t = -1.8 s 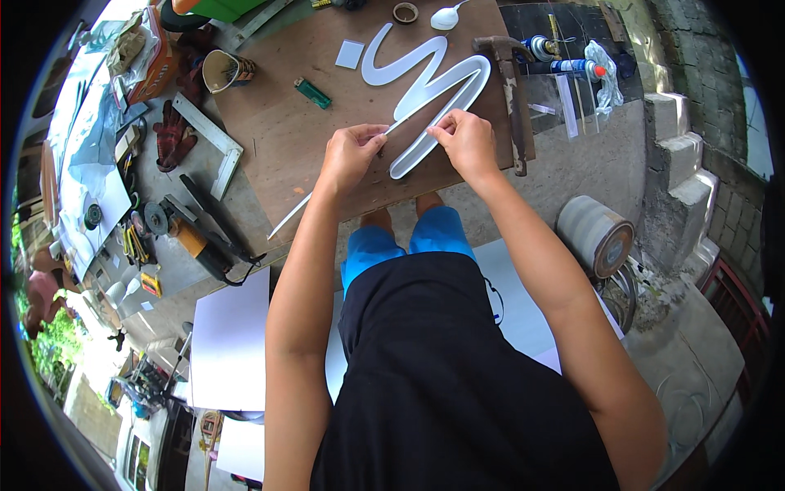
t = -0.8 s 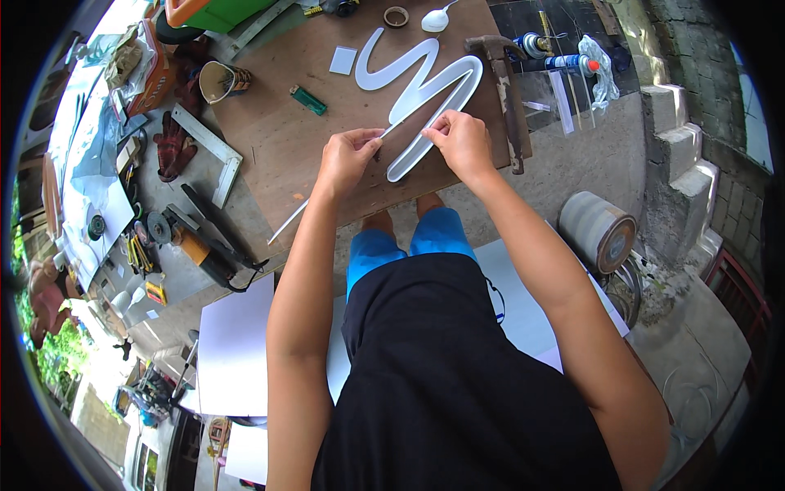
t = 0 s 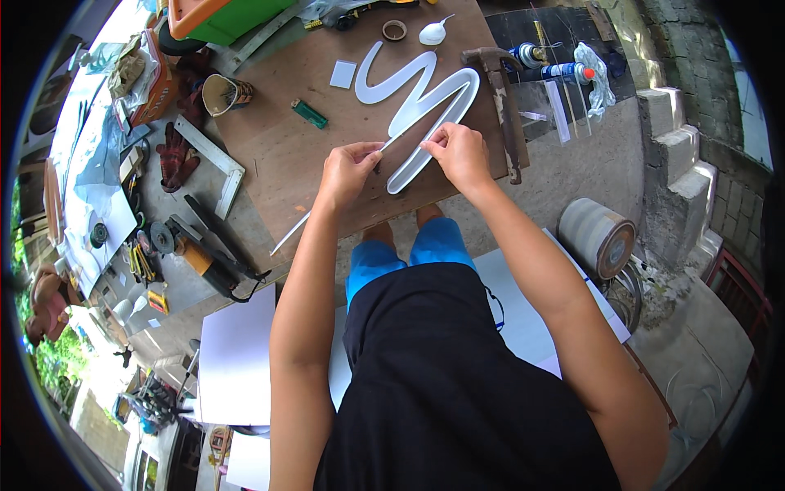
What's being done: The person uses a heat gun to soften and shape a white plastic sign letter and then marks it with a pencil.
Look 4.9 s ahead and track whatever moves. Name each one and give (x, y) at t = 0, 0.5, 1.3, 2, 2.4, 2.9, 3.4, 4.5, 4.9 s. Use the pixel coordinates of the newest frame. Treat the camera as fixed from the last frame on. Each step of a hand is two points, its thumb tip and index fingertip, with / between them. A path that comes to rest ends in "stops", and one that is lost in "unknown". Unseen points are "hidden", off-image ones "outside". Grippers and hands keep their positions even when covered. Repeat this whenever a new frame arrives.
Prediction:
right hand: (423, 144)/(435, 145) (423, 144)/(434, 146) (440, 128)/(452, 116) (463, 123)/(457, 103) (462, 123)/(457, 102) (468, 137)/(468, 115) (461, 158)/(461, 138) (424, 191)/(404, 170) (435, 182)/(421, 159)

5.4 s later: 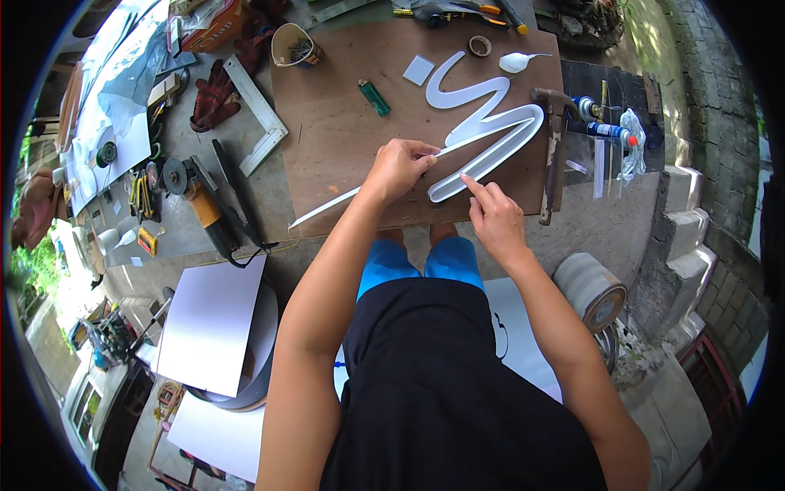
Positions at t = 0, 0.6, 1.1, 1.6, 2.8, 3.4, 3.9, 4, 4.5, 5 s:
yellow pencil: hidden hidden (467, 191) (450, 194) (504, 184) hidden hidden hidden hidden hidden
left hand: (433, 160)/(434, 152) (433, 160)/(434, 152) (435, 159)/(437, 151) (436, 160)/(437, 152) (422, 156)/(424, 149) (418, 152)/(418, 145) (421, 154)/(418, 144) (414, 146)/(409, 131) (433, 180)/(431, 176) (431, 180)/(432, 178)
right hand: (474, 201)/(463, 174) (488, 175)/(480, 161) (492, 186)/(473, 188) (456, 199)/(455, 189) (510, 174)/(519, 165) (478, 144)/(500, 162) (480, 144)/(494, 164) stops

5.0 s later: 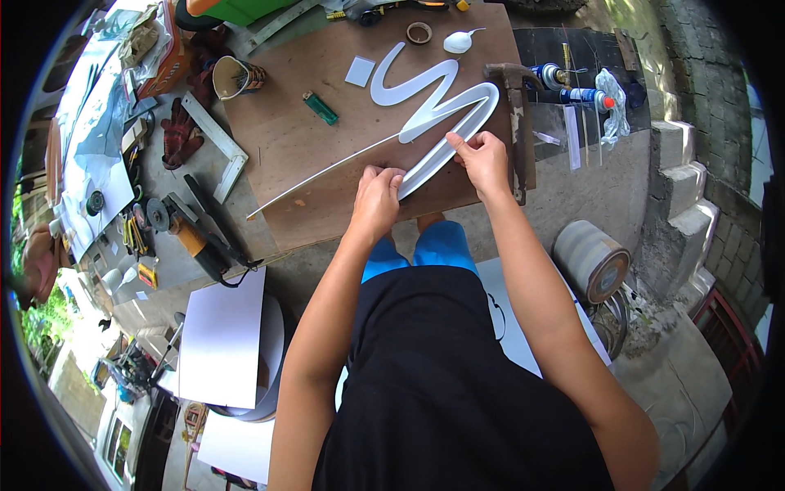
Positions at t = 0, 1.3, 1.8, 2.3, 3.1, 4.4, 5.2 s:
left hand: (397, 176)/(400, 173) (401, 182)/(405, 170) (398, 189)/(402, 174) (392, 190)/(392, 183) (393, 184)/(377, 176) (356, 161)/(365, 144) (364, 170)/(373, 149)

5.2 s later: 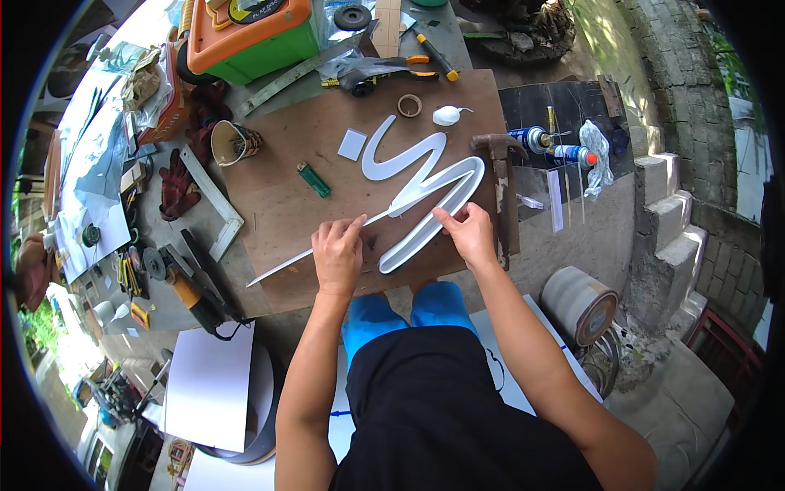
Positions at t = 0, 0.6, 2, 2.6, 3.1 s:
right hand: (432, 210)/(450, 222) (430, 209)/(449, 221) (443, 190)/(454, 206) stops

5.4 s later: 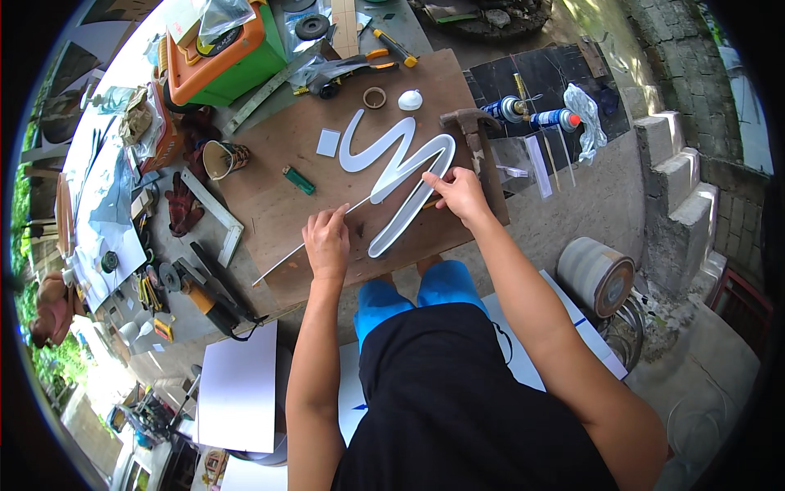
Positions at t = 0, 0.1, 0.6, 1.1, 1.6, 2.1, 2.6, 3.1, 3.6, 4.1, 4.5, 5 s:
long bent white plastic strip: (406, 177) (406, 176) (405, 177) (402, 177) (403, 176) (413, 169) (416, 163) (414, 167) (411, 170) stops
right hand: (421, 173)/(438, 187) (421, 172)/(438, 186) (420, 174)/(435, 186) (417, 174)/(434, 186) (417, 173)/(433, 184) (429, 167)/(441, 179) (436, 161)/(450, 174) (431, 165)/(444, 179) (427, 169)/(439, 181) (426, 170)/(438, 183) (427, 170)/(440, 184) (440, 156)/(450, 171)

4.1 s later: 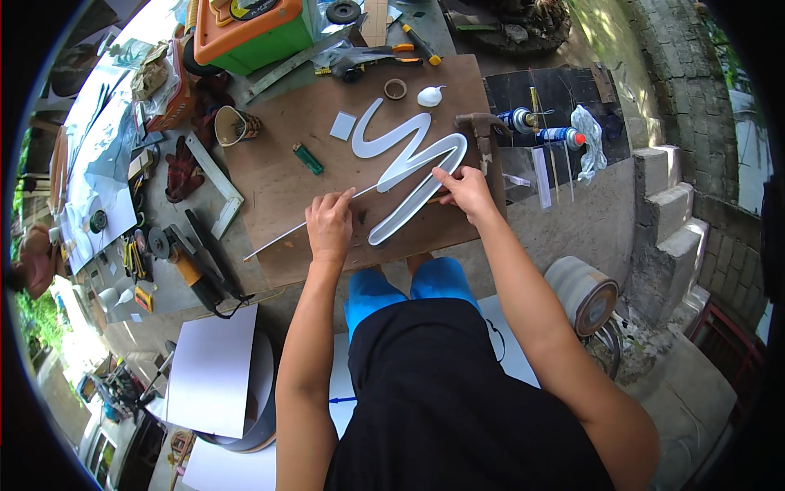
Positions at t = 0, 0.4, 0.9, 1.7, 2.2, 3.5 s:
left hand: (345, 209)/(352, 190) (343, 209)/(352, 191) (346, 211)/(353, 191) (346, 210)/(353, 191) (346, 210)/(355, 190) (320, 286)/(311, 262)
right hand: (432, 168)/(441, 181) (433, 167)/(443, 183) (447, 156)/(454, 171) (447, 156)/(455, 171) (448, 155)/(457, 170) (446, 268)/(454, 257)

